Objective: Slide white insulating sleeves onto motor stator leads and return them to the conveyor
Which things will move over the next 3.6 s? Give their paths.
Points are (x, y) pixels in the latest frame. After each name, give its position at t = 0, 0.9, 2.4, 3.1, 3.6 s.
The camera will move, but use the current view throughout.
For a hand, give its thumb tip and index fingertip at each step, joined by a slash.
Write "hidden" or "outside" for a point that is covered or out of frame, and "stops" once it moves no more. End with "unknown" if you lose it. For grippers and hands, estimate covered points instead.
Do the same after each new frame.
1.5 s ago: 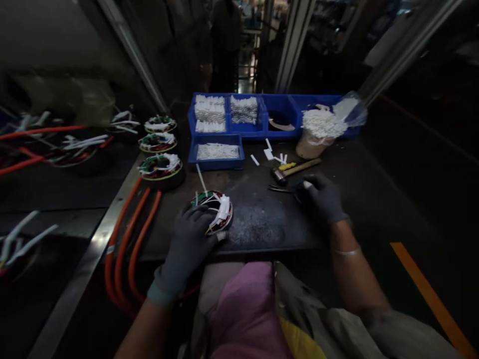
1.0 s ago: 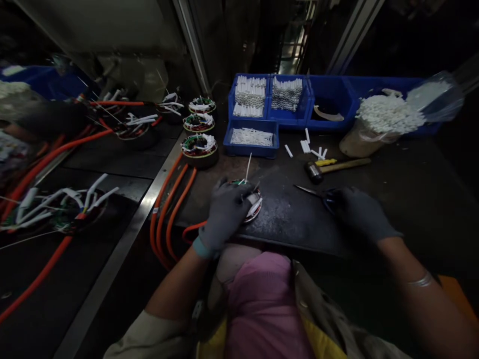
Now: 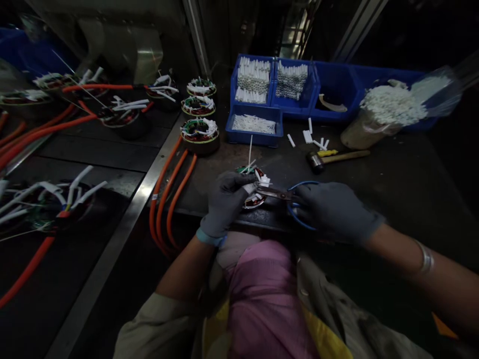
blue-handled scissors: (290, 197) (283, 213) (269, 185) (263, 183) (284, 183)
left hand: (254, 184)/(254, 180) (251, 133)/(254, 131) (219, 181)/(222, 176) (216, 211)/(224, 206) (228, 131)/(229, 119)
right hand: (299, 208)/(304, 203) (287, 221)/(288, 218) (273, 190)/(281, 185) (272, 184)/(271, 177) (282, 193)/(282, 185)

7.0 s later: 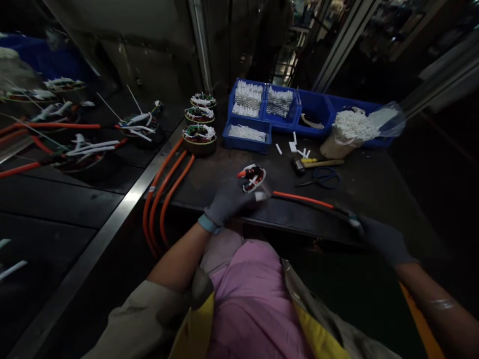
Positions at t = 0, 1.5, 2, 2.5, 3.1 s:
motor stator with orange cable: (253, 181) (265, 164) stops
motor stator with long sleeved leads: (86, 160) (86, 160) (54, 180) (89, 137) (89, 137)

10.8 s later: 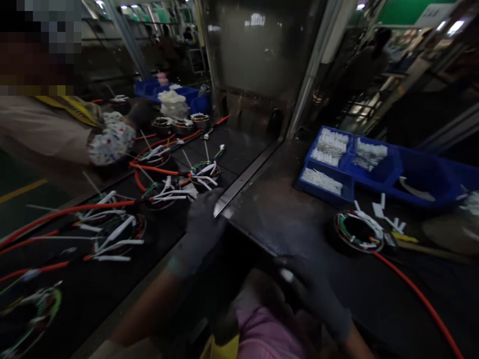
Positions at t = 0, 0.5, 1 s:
motor stator with orange cable: (358, 233) (363, 230) (346, 232)
left hand: (231, 210)/(228, 194) (361, 256)/(371, 245) (359, 260)/(351, 241)
right hand: (289, 274)/(276, 266) (400, 267)/(390, 255) (415, 296)/(409, 282)

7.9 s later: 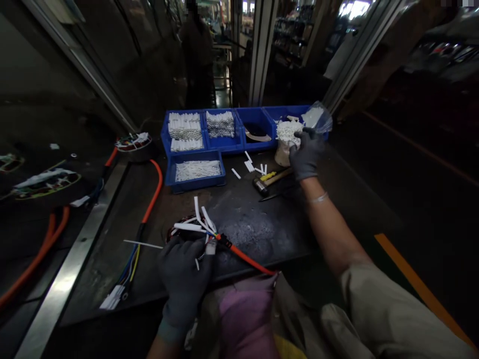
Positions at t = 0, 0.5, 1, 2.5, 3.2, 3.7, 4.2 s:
motor stator with long sleeved leads: (192, 237) (189, 243) (198, 243) (195, 239) (193, 244) (193, 242) (210, 233)
left hand: (210, 241)/(209, 246) (204, 248)/(209, 245) (202, 241)/(202, 253) (205, 250)/(213, 240) (211, 252)/(208, 255) (179, 248)/(187, 245) (212, 238)/(220, 224)
right hand: (290, 146)/(290, 138) (304, 141)/(303, 138) (257, 295)/(252, 292) (215, 247)/(211, 243) (220, 251)/(215, 254) (233, 244)/(234, 246) outside

